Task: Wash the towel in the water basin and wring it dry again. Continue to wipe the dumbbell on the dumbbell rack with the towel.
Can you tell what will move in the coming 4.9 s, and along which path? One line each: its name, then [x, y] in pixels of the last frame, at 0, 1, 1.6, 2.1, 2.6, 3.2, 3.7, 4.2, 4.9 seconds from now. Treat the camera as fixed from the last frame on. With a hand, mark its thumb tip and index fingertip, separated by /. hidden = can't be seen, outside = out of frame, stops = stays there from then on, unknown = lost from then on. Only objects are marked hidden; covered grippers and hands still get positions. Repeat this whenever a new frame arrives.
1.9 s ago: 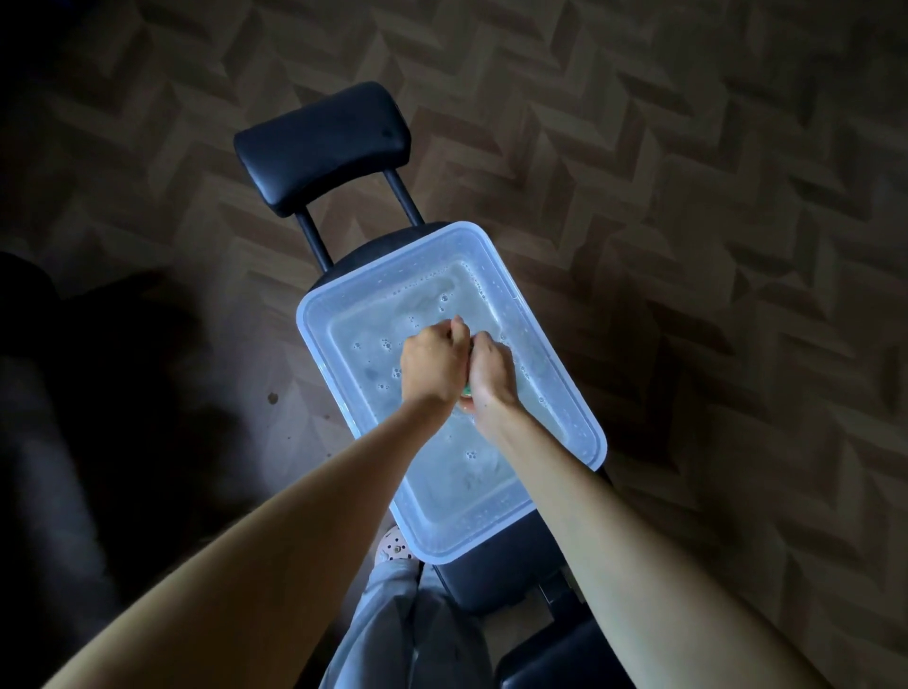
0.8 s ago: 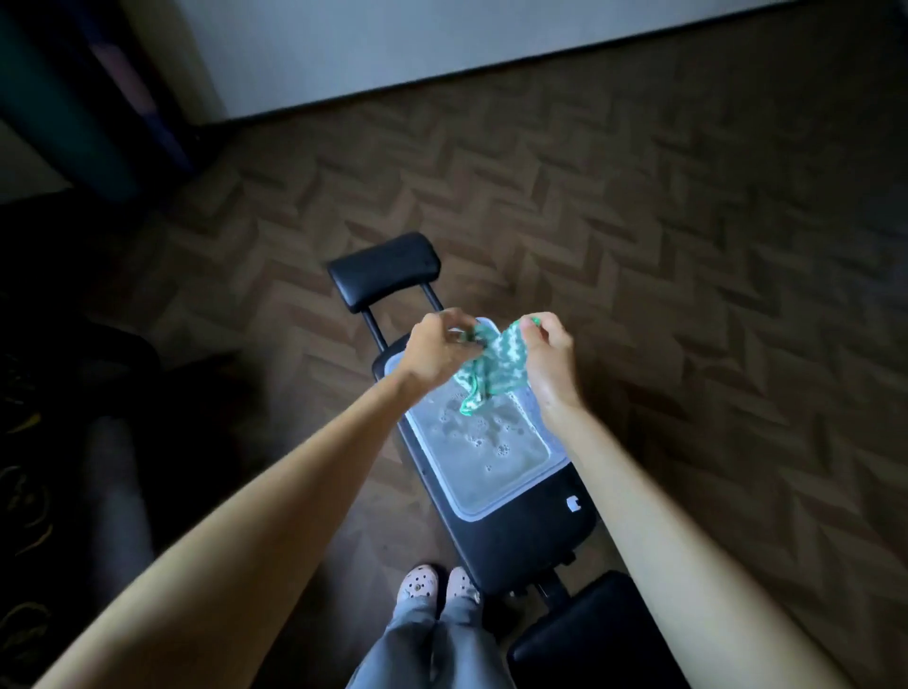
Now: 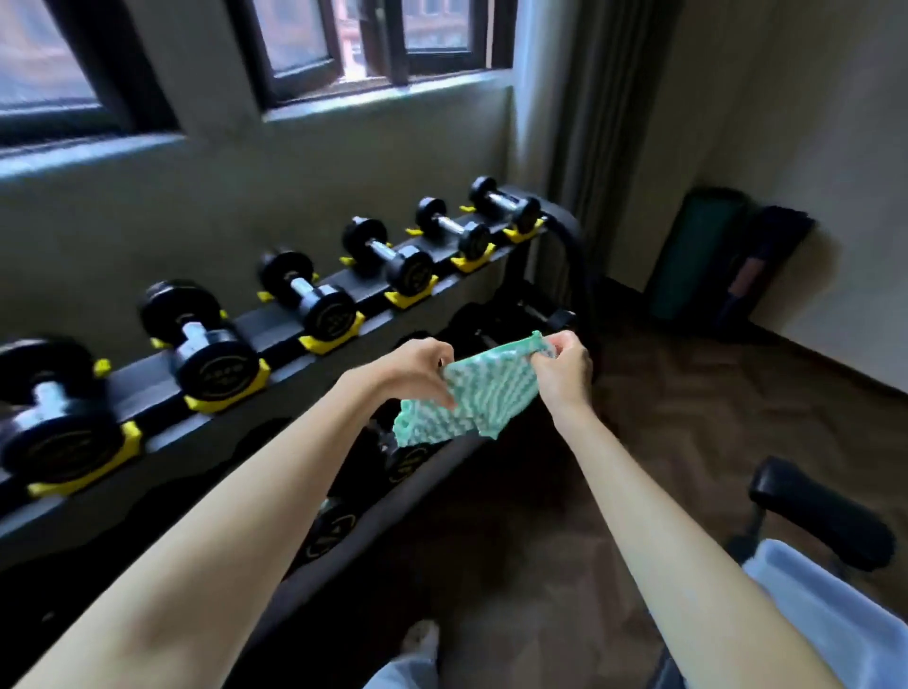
green and white striped towel: [477, 391] [9, 418] [72, 438] [76, 427] [123, 422] [228, 358] [205, 374] [212, 359] [119, 367]
left hand: [454, 406]/[444, 384] outside [20, 410]/[48, 438] [44, 418]/[14, 428] [125, 414]/[122, 418] [184, 329]/[179, 338] [163, 369]/[187, 381] [186, 364]/[185, 370] [96, 351]/[103, 364]
right hand: [531, 358]/[535, 350] [65, 377]/[74, 372] [74, 394]/[108, 395] [100, 409]/[91, 419] [155, 411]/[141, 413] [252, 334]/[257, 343] [186, 336]/[207, 327] [211, 332]/[230, 320] [143, 373]/[125, 386]

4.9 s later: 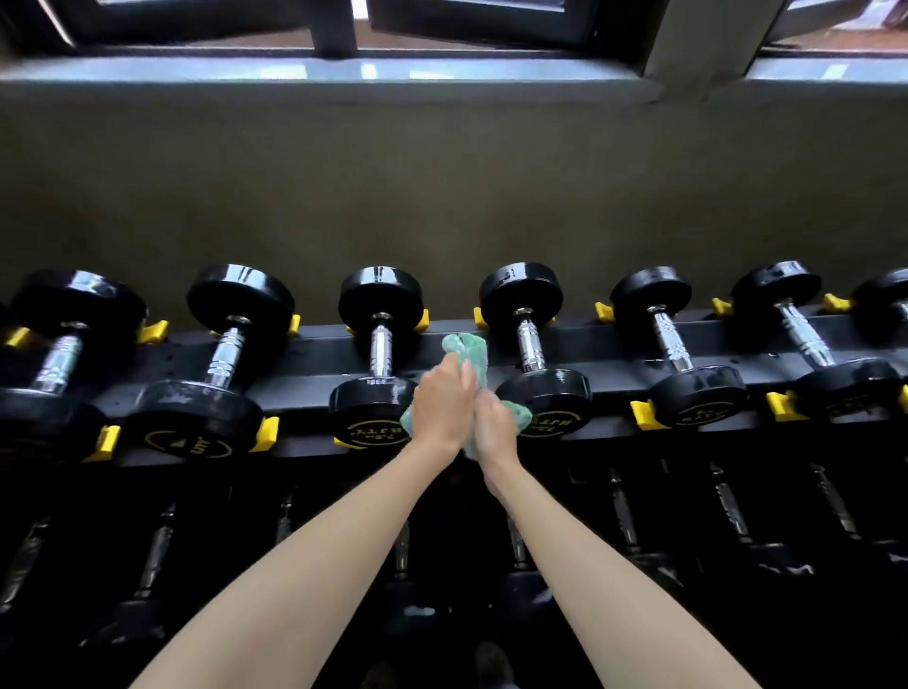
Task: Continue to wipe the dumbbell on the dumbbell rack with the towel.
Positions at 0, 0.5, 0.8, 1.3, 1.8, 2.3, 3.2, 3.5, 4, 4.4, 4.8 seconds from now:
green and white striped towel: [468, 384] [392, 408] [349, 416] [336, 425] [360, 497] [490, 466] [553, 393] [474, 319] [380, 334] [381, 350] [379, 359]
left hand: [460, 361]/[461, 381] [369, 360]/[363, 370] [313, 393]/[313, 414] [277, 433]/[275, 426] [341, 438]/[355, 442] [449, 424]/[446, 418] [531, 339]/[537, 333] [419, 283]/[411, 298] [352, 335]/[356, 339] [355, 358]/[359, 363] [355, 374]/[337, 363]
right hand: [481, 395]/[459, 402] [422, 393]/[400, 402] [378, 376]/[390, 355] [337, 409]/[334, 382] [411, 434]/[392, 461] [513, 466]/[512, 466] [587, 365]/[589, 376] [505, 312]/[523, 307] [403, 337]/[398, 327] [408, 372]/[398, 369] [400, 375]/[400, 375]

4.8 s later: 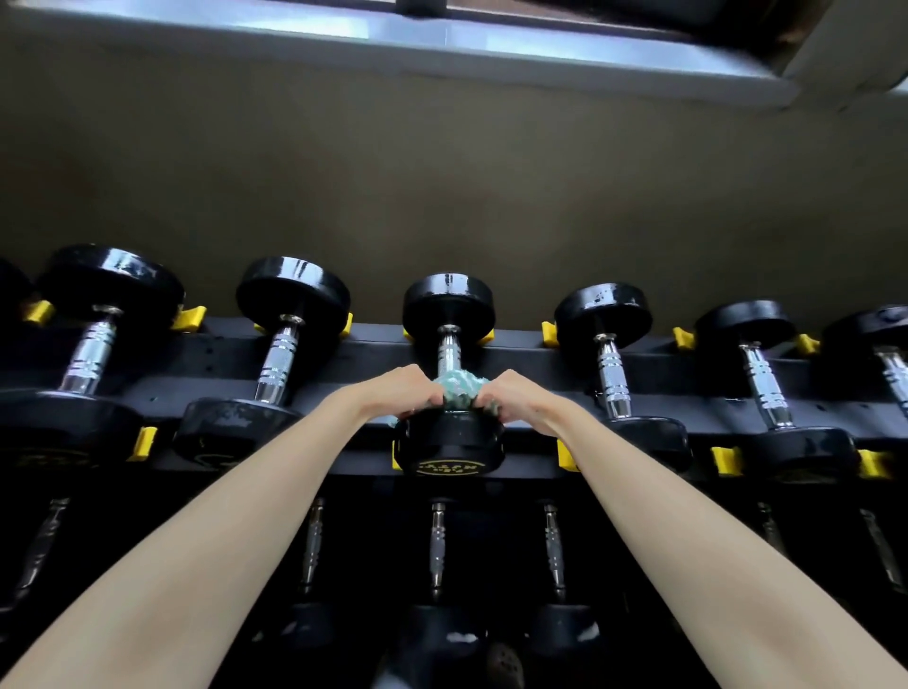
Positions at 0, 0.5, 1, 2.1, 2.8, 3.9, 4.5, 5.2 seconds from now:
green and white striped towel: [458, 388] [475, 410] [563, 477] [359, 267] [331, 291] [291, 316] [243, 375] [276, 421]
left hand: [431, 404]/[417, 394] [461, 432]/[449, 453] [549, 486]/[546, 514] [306, 230]/[317, 231] [287, 254]/[320, 252] [252, 340]/[266, 345] [182, 385]/[187, 380] [181, 406]/[230, 403]
right hand: [478, 407]/[478, 407] [498, 440]/[508, 440] [576, 464]/[553, 463] [406, 276]/[404, 282] [352, 313]/[334, 304] [334, 365]/[307, 335] [297, 415]/[257, 411] [341, 440]/[321, 392]

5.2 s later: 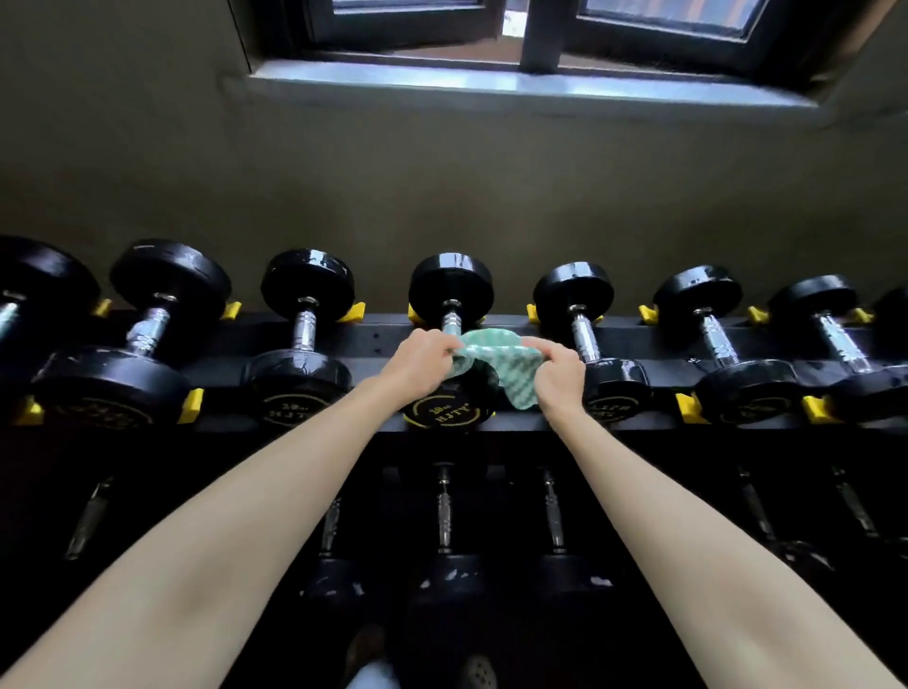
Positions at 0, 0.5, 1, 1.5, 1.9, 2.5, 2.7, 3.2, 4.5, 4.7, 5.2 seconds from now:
green and white striped towel: [498, 361] [481, 396] [412, 353] [289, 350] [250, 358] [297, 345] [296, 349] [291, 349] [300, 384] [346, 350] [300, 353]
left hand: [437, 348]/[460, 350] [446, 371]/[459, 380] [352, 324]/[377, 331] [227, 367]/[276, 350] [213, 386]/[214, 401] [256, 358]/[262, 372] [262, 333]/[273, 374] [243, 365]/[266, 367] [272, 422]/[322, 399] [233, 362]/[262, 346] [227, 358]/[262, 357]
right hand: [550, 373]/[522, 342] [484, 405]/[485, 386] [443, 367]/[424, 332] [334, 371]/[318, 346] [285, 382]/[285, 380] [343, 364]/[316, 359] [342, 382]/[314, 370] [350, 373]/[327, 356] [328, 383]/[331, 373] [366, 347]/[372, 333] [294, 370]/[295, 362]

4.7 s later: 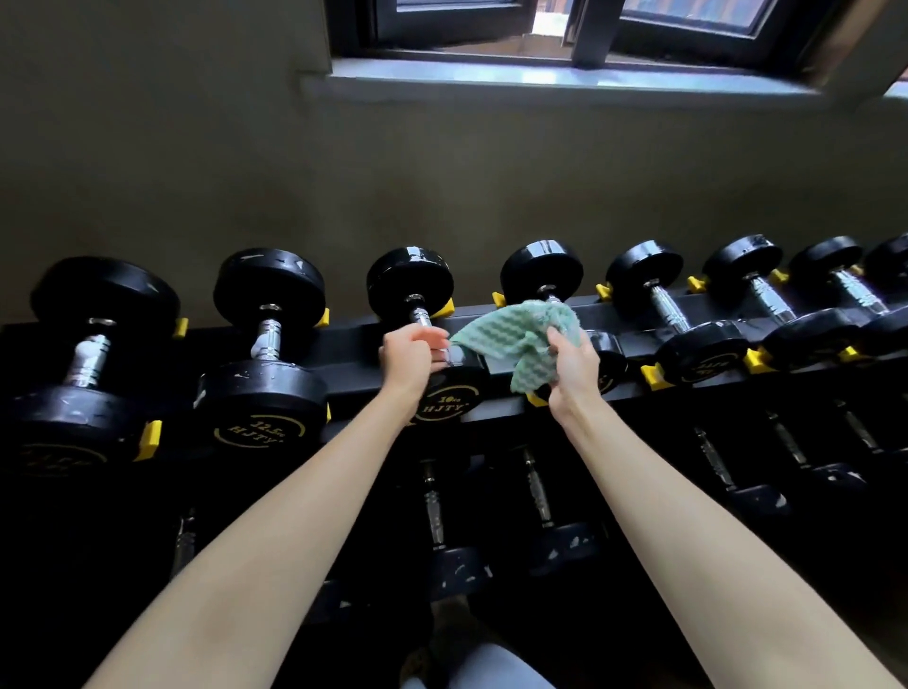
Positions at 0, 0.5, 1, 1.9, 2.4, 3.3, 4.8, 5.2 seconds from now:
green and white striped towel: [522, 335] [462, 345] [475, 296] [452, 270] [399, 241] [409, 300] [427, 342] [422, 339]
left hand: [419, 358]/[449, 339] [384, 359]/[413, 354] [398, 310]/[402, 314] [427, 315]/[412, 318] [406, 332]/[403, 329] [359, 316]/[376, 308] [388, 355]/[399, 343] [388, 356]/[393, 366]
right hand: [546, 330]/[549, 317] [463, 362]/[455, 355] [493, 280]/[486, 282] [453, 267]/[448, 265] [392, 250]/[387, 254] [416, 302]/[404, 302] [462, 341]/[423, 352] [458, 338]/[424, 349]

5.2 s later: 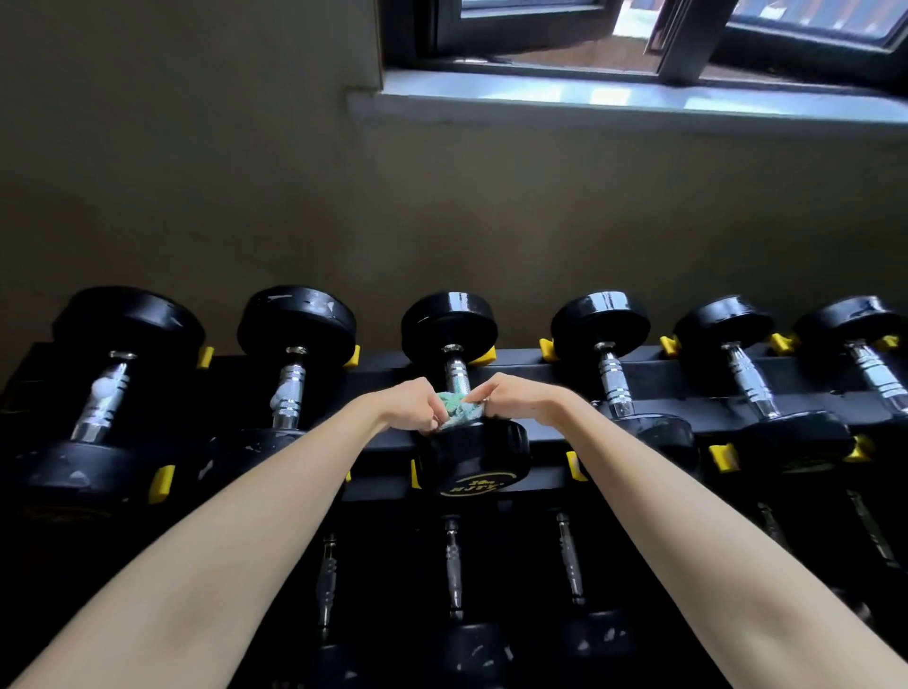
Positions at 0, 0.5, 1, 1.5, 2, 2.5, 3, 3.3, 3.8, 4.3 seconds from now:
green and white striped towel: [458, 409] [441, 408] [430, 376] [433, 319] [397, 392] [492, 351] [502, 318] [430, 302] [410, 383] [425, 366]
left hand: [418, 427]/[423, 440] [406, 436]/[430, 431] [420, 393]/[414, 368] [400, 311]/[412, 306] [382, 370]/[384, 371] [464, 348]/[490, 315] [388, 329]/[396, 306] [353, 330]/[360, 308] [346, 349]/[351, 333] [403, 348]/[407, 356]
right hand: [499, 411]/[459, 417] [466, 410]/[438, 404] [450, 368]/[436, 363] [455, 306]/[456, 297] [435, 382]/[439, 378] [509, 340]/[496, 339] [513, 321]/[516, 306] [442, 304]/[443, 290] [420, 379]/[419, 383] [450, 368]/[444, 346]

